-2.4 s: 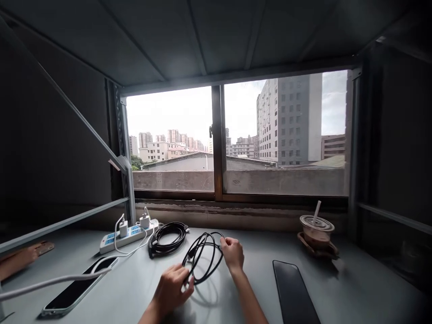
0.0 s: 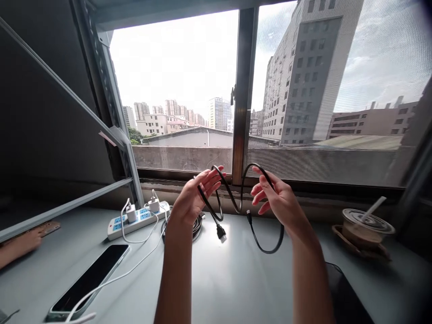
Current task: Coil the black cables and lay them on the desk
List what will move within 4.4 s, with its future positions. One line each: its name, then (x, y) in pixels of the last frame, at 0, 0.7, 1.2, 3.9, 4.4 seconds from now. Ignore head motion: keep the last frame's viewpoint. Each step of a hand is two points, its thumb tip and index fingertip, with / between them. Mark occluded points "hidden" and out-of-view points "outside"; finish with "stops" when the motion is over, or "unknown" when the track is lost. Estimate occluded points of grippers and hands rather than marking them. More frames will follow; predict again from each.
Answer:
black HDMI cable: (240, 207) (209, 214) (219, 231) (266, 178) (253, 197)
left hand: (209, 172)/(217, 169) (201, 164)/(213, 171) (221, 178)/(214, 220) unknown
right hand: (258, 176)/(253, 170) (221, 191)/(230, 170) (214, 220)/(210, 194) (264, 171)/(253, 163) (259, 181)/(265, 161)

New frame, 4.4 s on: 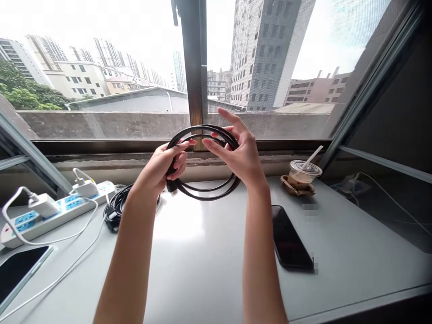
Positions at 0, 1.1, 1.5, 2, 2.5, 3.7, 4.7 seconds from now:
black HDMI cable: (204, 162) (204, 164) (177, 149) (170, 175) (202, 276) (199, 261) (202, 293)
left hand: (193, 147)/(194, 148) (200, 133)/(195, 136) (131, 107)/(135, 120) (96, 121)/(130, 152) (171, 236)/(172, 250) (152, 281)/(163, 283) (155, 275)/(162, 308)
right hand: (207, 139)/(217, 112) (211, 133)/(215, 128) (203, 141)/(209, 147) (200, 155)/(211, 177) (215, 244)/(214, 256) (218, 237)/(213, 224) (217, 252)/(212, 242)

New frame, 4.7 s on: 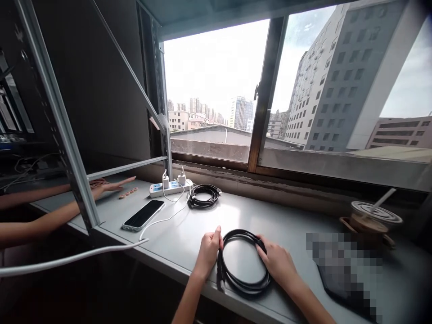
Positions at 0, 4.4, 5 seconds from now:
black HDMI cable: (244, 262) (240, 214) (241, 215)
left hand: (222, 225)/(221, 248) (239, 239)/(240, 236) (206, 201)/(210, 200)
right hand: (258, 243)/(254, 238) (250, 212)/(251, 214) (250, 213)/(248, 215)

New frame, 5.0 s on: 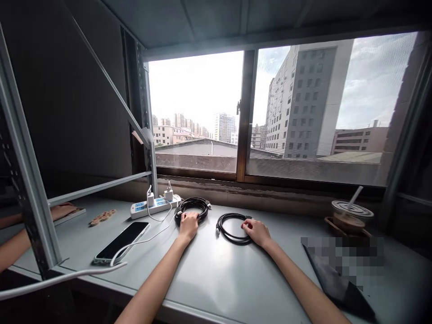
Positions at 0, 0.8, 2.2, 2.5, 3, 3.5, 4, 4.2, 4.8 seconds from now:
black HDMI cable: (235, 229) (234, 228) (235, 225) (234, 223) (234, 214) stops
black HDMI cable: (192, 210) (189, 208) (214, 225) (216, 227) (223, 229) (229, 222) (228, 223) (228, 224) (228, 220)
left hand: (197, 218)/(201, 216) (193, 213)/(198, 209) (224, 234)/(218, 240) (227, 241)/(224, 244) (236, 247)/(230, 256) (239, 240)/(237, 244) (237, 243)/(239, 245) (237, 243)/(238, 245) (239, 235)/(239, 232)
right hand: (245, 225)/(243, 228) (246, 227)/(242, 230) (236, 235)/(234, 231) (233, 233)/(231, 235) (232, 219)/(230, 221) (237, 220)/(237, 214) (235, 223)/(242, 215) (236, 223)/(241, 216) (236, 230)/(239, 218)

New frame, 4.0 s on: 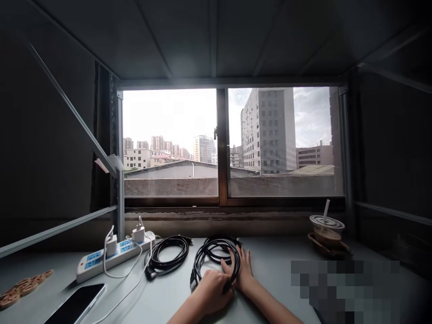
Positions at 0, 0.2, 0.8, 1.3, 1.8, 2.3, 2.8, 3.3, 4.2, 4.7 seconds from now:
black HDMI cable: (215, 265) (215, 266) (214, 261) (204, 256) (205, 262) (207, 268) (196, 294) (198, 295) (204, 200) (219, 194)
left hand: (228, 291)/(230, 293) (228, 291)/(229, 294) (229, 279)/(229, 273) (215, 260)/(214, 255) (217, 268)/(218, 260) (223, 283)/(224, 284) outside outside/(220, 319) (217, 187)/(212, 192) (179, 175)/(181, 181)
right hand: (224, 261)/(230, 249) (225, 261)/(230, 249) (226, 271)/(228, 252) (227, 266)/(232, 261) (231, 264)/(230, 263) (225, 265)/(227, 266) (211, 281)/(207, 261) (208, 286)/(205, 272) (208, 208)/(205, 190) (265, 173)/(260, 176)

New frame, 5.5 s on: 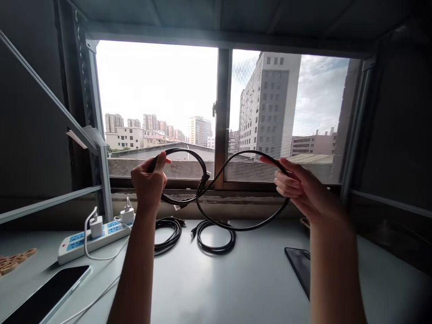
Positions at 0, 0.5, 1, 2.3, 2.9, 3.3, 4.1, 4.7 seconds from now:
black HDMI cable: (215, 187) (212, 184) (207, 179) (209, 177) (222, 175) (227, 198) (230, 238) (238, 229)
left hand: (167, 154)/(171, 163) (167, 148)/(172, 156) (145, 150)/(155, 162) (125, 151)/(137, 167) (141, 162)/(140, 175) (146, 158)/(152, 175) (226, 182)/(237, 212) (227, 194)/(240, 195)
right hand: (279, 160)/(263, 162) (274, 155)/(251, 157) (264, 159)/(243, 162) unknown

